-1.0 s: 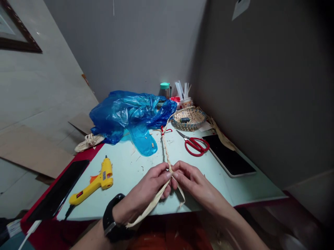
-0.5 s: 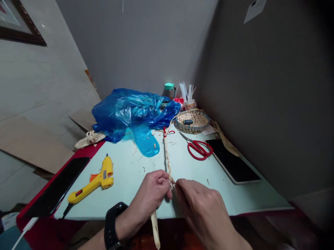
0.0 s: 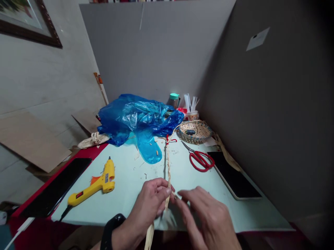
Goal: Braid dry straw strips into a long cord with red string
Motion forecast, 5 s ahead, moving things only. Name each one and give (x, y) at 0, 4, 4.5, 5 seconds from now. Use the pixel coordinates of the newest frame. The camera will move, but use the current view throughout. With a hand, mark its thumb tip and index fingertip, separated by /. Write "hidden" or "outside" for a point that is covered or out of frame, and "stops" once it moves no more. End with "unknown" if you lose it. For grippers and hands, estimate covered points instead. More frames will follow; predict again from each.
braided straw cord: (169, 165) (170, 156) stops
left hand: (175, 186)/(174, 191) (97, 135)/(102, 134) (98, 136)/(103, 133) unknown

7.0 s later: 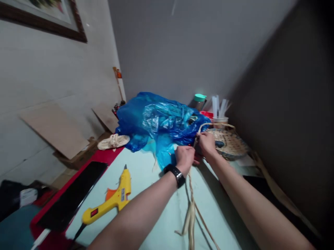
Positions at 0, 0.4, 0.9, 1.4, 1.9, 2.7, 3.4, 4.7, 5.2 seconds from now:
braided straw cord: (191, 161) (191, 156) (192, 156) (193, 155) (195, 158) stops
red string: (196, 158) (195, 150) (198, 151) (199, 149) (197, 145) (201, 149) (202, 147) (203, 149) (206, 152)
left hand: (197, 151)/(200, 154) (198, 150)/(199, 150) (198, 149)/(199, 149) (201, 149)/(199, 149) (204, 154)/(203, 158) (205, 155)/(203, 154) (205, 154)/(203, 156) (202, 152)/(201, 156) (202, 151)/(201, 153)
right hand: (199, 133)/(196, 136) (201, 130)/(197, 135) (198, 153)/(201, 155) (203, 150)/(202, 152) (201, 145)/(196, 143) (206, 147)/(206, 146) (206, 146)/(207, 146) (205, 149)/(206, 151) (210, 151)/(208, 152)

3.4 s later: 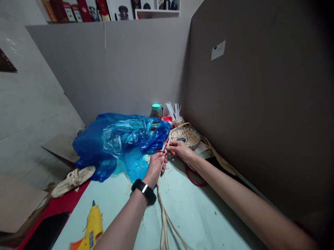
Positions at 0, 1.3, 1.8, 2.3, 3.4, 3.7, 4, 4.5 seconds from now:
left hand: (167, 156)/(167, 158) (165, 154)/(166, 159) (165, 154)/(165, 155) (164, 153)/(162, 153) (165, 155)/(165, 153) (166, 157)/(165, 157) (163, 159)/(164, 155) (164, 157)/(155, 145)
right hand: (166, 148)/(167, 148) (166, 151)/(168, 153) (170, 152)/(170, 153) (166, 149)/(167, 149) (163, 155)/(160, 148) (168, 155)/(165, 153) (162, 153)/(161, 154) (164, 150)/(163, 152)

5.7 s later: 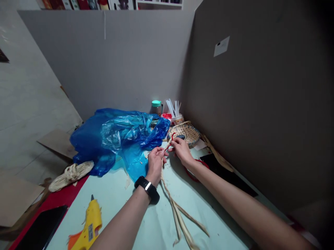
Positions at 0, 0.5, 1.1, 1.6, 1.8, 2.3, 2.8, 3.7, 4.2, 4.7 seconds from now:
braided straw cord: (163, 158) (164, 158) (164, 157) (161, 156) (160, 154) (158, 148) (163, 134) (165, 135) (166, 139) (163, 139)
red string: (171, 141) (162, 141) (170, 141) (172, 153) (170, 154) (166, 158) (170, 152) (167, 153) stops
left hand: (166, 150)/(165, 150) (168, 152)/(167, 153) (165, 153)/(167, 152) (165, 150)/(165, 151) (163, 147)/(161, 148) (160, 145)/(157, 145) (164, 133)/(162, 134) (161, 138)/(161, 137) (167, 158)/(164, 157) (163, 158)/(163, 153)
right hand: (171, 142)/(171, 144) (161, 139)/(159, 140) (164, 145)/(166, 149) (176, 154)/(175, 160) (176, 157)/(174, 163) (173, 160)/(171, 167) (167, 156)/(166, 158) (163, 158)/(163, 161) (163, 154)/(164, 158) (165, 157)/(164, 159)

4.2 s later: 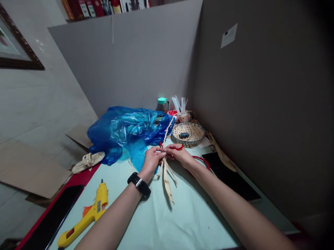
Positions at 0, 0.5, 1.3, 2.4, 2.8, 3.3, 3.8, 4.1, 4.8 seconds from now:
braided straw cord: (166, 135) (164, 135) (165, 138) (167, 140) (166, 142) (168, 135) (168, 135) (168, 135) (171, 134)
red string: (167, 148) (168, 150) (156, 141) (160, 147) (160, 147) (157, 149) (161, 148) (160, 147) hidden
left hand: (167, 153)/(164, 152) (164, 153)/(165, 148) (159, 148)/(162, 149) (162, 153)/(164, 151) (162, 151)/(165, 155) (162, 152)/(163, 154) (163, 152)/(165, 154) (163, 151)/(165, 153) (161, 154)/(163, 155)
right hand: (163, 149)/(164, 153) (164, 152)/(163, 154) (164, 143)/(164, 146) (167, 158)/(167, 159) (166, 160)/(164, 161) (156, 146)/(153, 146) (165, 149)/(162, 153) (165, 152)/(161, 152) (158, 152)/(158, 151)

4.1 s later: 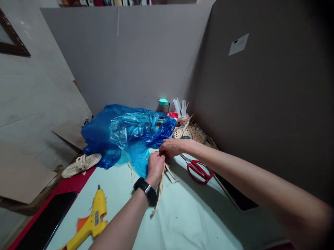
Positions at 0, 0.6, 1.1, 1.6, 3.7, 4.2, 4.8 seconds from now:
braided straw cord: (172, 138) (175, 138) (173, 136) hidden (169, 132) (171, 132) (172, 139)
red string: (162, 151) hidden hidden hidden (169, 157) (168, 157) (168, 154)
right hand: (168, 156)/(163, 156) (161, 156)/(160, 154) (165, 154)/(165, 153) (164, 154)/(160, 151) (153, 105)/(152, 107) (169, 110)/(169, 110) (177, 159)/(178, 164)

